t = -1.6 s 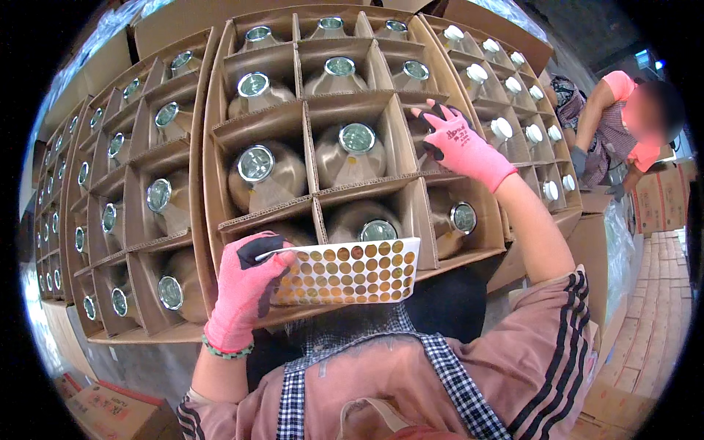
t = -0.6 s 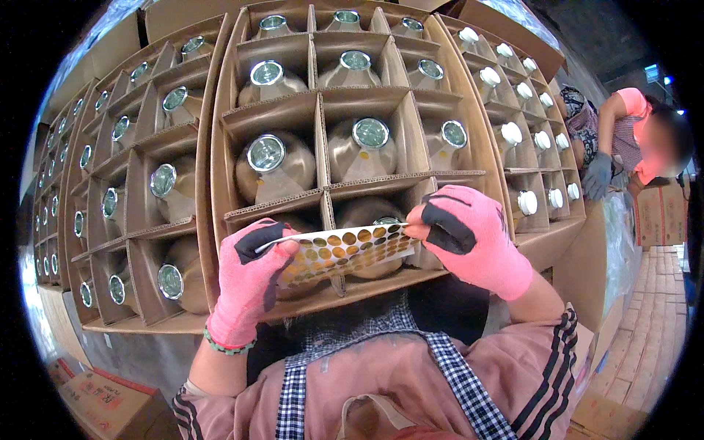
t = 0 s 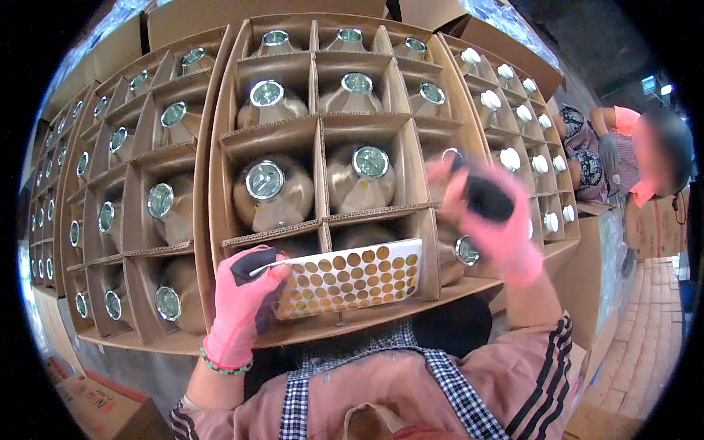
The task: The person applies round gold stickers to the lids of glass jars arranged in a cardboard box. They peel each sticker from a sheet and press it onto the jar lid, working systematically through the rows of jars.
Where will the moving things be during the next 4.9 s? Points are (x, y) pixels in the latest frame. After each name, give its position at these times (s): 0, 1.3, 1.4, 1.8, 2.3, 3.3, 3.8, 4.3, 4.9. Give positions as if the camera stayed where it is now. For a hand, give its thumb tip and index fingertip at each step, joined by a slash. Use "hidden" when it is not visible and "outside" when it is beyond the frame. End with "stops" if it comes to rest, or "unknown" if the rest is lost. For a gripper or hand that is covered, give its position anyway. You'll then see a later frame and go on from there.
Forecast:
sheet of round gold stickers: (348, 279) (333, 267) (332, 267) (328, 264) (330, 267) (342, 267) (339, 270) (323, 262) (317, 273)
left hand: (288, 265)/(283, 261) (289, 260)/(287, 257) (287, 259)/(285, 255) (282, 253)/(278, 250) (282, 257)/(281, 254) (286, 255)/(284, 249) (285, 253)/(285, 245) (278, 249)/(277, 246) (281, 258)/(279, 248)
right hand: (441, 210)/(442, 187) (398, 243)/(399, 221) (395, 239)/(392, 224) (404, 250)/(382, 233) (392, 240)/(405, 228) (396, 116)/(398, 105) (361, 98)/(347, 89) (356, 228)/(365, 196) (379, 229)/(376, 215)

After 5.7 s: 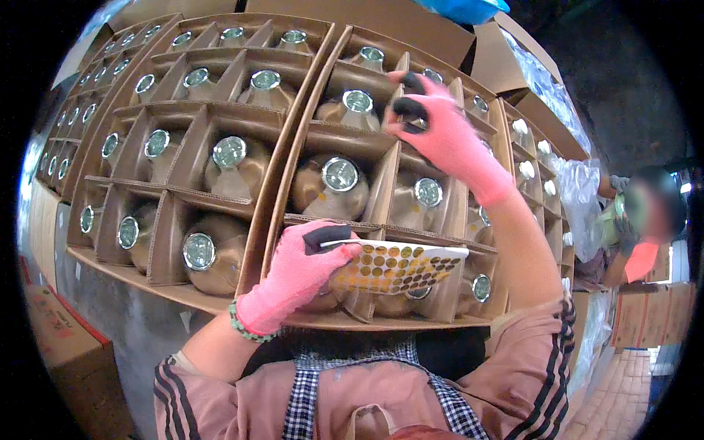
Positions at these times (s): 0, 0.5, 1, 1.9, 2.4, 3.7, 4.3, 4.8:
sheet of round gold stickers: (394, 267) (396, 271) (387, 253) (372, 241) (371, 248) (388, 256) (378, 229) (373, 236)
left hand: (359, 248)/(354, 242) (363, 251)/(360, 245) (352, 242)/(349, 232) (340, 242)/(336, 227) (338, 243)/(336, 230) (335, 243)/(332, 238) (337, 234)/(334, 224) (340, 231)/(336, 220)
right hand: (397, 128)/(398, 118) (350, 122)/(349, 109) (354, 90)/(364, 78) (425, 236)/(434, 222) (438, 243)/(425, 230) (470, 108)/(466, 97) (414, 215)/(429, 202) (413, 227)/(418, 211)

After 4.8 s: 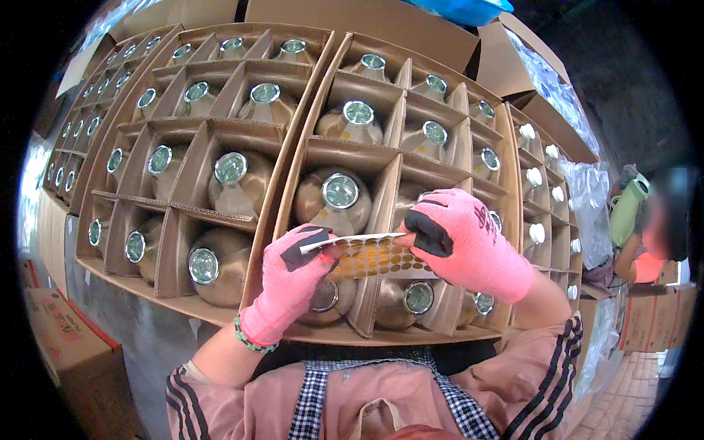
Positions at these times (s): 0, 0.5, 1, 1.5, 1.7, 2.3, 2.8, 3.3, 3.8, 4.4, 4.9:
sheet of round gold stickers: (371, 255) (367, 255) (385, 252) (385, 262) (383, 256) (369, 250) (366, 256) (362, 252) (363, 252) (387, 259) (378, 255)
right hand: (411, 247)/(416, 230) (418, 252)/(401, 227) (445, 70)/(449, 66) (431, 90)/(427, 81) (434, 70)/(436, 60) (398, 230)/(402, 219) (402, 236)/(405, 222) (408, 246)/(394, 226) (412, 249)/(399, 231) (373, 62)/(378, 59) (368, 66)/(364, 50)

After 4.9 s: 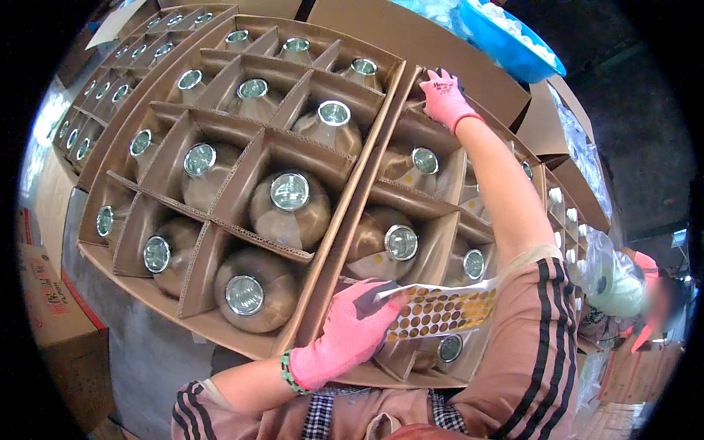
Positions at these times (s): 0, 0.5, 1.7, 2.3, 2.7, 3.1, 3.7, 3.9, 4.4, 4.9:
sheet of round gold stickers: (438, 311) (443, 408) (341, 346) (353, 309) (367, 368) (363, 331) (387, 326) (378, 334) (362, 348) (344, 363)
left hand: (404, 300)/(401, 294) (383, 412)/(398, 390) (290, 316)/(285, 302) (296, 303)/(293, 290) (308, 399)/(306, 375) (166, 377)/(159, 385) (179, 335)/(171, 320) (177, 341)/(178, 333) (174, 340)/(175, 330) (177, 346)/(176, 332)
right hand: (429, 104)/(427, 86) (464, 218)/(482, 179) (347, 373)/(350, 352) (354, 375)/(366, 360) (383, 374)/(414, 323) (396, 344)/(419, 318) (416, 346)/(440, 322) (412, 348)/(431, 327) (400, 366)/(413, 342) (386, 374)/(386, 361)

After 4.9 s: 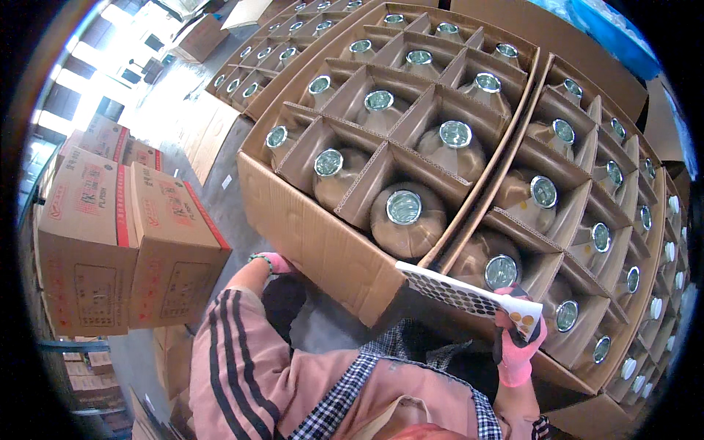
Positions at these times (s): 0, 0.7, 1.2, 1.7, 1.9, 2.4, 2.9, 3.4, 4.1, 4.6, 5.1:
sheet of round gold stickers: (468, 297) (496, 265) (450, 226) (417, 207) (425, 221) (394, 192) (359, 203) (354, 201) (355, 207) (357, 200) (332, 243)
left hand: (299, 275)/(303, 264) (340, 271)/(339, 238) (336, 175)/(341, 170) (291, 239)/(306, 218) (286, 241)/(297, 225) (293, 204)/(305, 202) (298, 197)/(306, 176) (301, 182)/(306, 171) (296, 184)/(300, 166) (291, 182)/(296, 160) (285, 203)/(295, 193)
right hand: (500, 323)/(507, 301) (519, 296)/(547, 282) (454, 286)/(487, 277) (411, 240)/(439, 236) (417, 253)/(436, 247) (394, 224)/(413, 216) (382, 225)/(399, 215) (377, 220)/(388, 203) (382, 235)/(399, 219) (383, 235)/(404, 217) (350, 280)/(391, 275)

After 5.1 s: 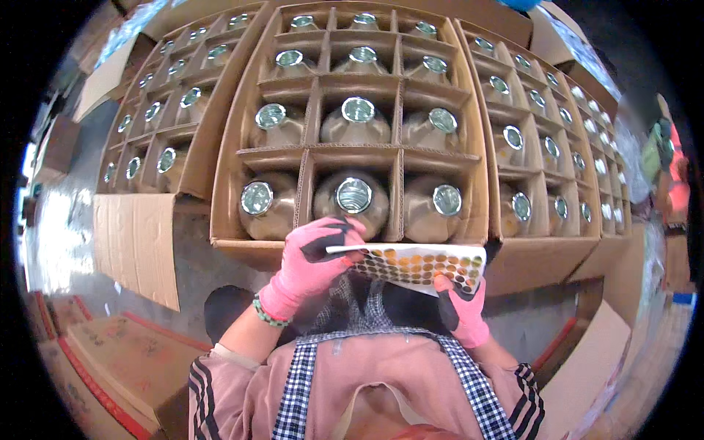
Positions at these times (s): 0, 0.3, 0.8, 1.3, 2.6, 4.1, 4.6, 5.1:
sheet of round gold stickers: (416, 266) (409, 277) (364, 271) (359, 279) (362, 277) (380, 318) (384, 312) (369, 285)
left hand: (361, 261)/(354, 245) (364, 266)/(366, 257) (349, 259)/(350, 243) (350, 273)/(351, 257) (354, 274)/(356, 260) (357, 306)/(366, 289) (361, 300)/(369, 282) (365, 286)/(371, 273)
right hand: (436, 285)/(457, 258) (447, 306)/(486, 271) (394, 267)/(398, 255) (388, 278)/(393, 269) (387, 278)/(391, 267) (443, 250)/(448, 247) (442, 215)/(440, 209) (386, 288)/(387, 270)

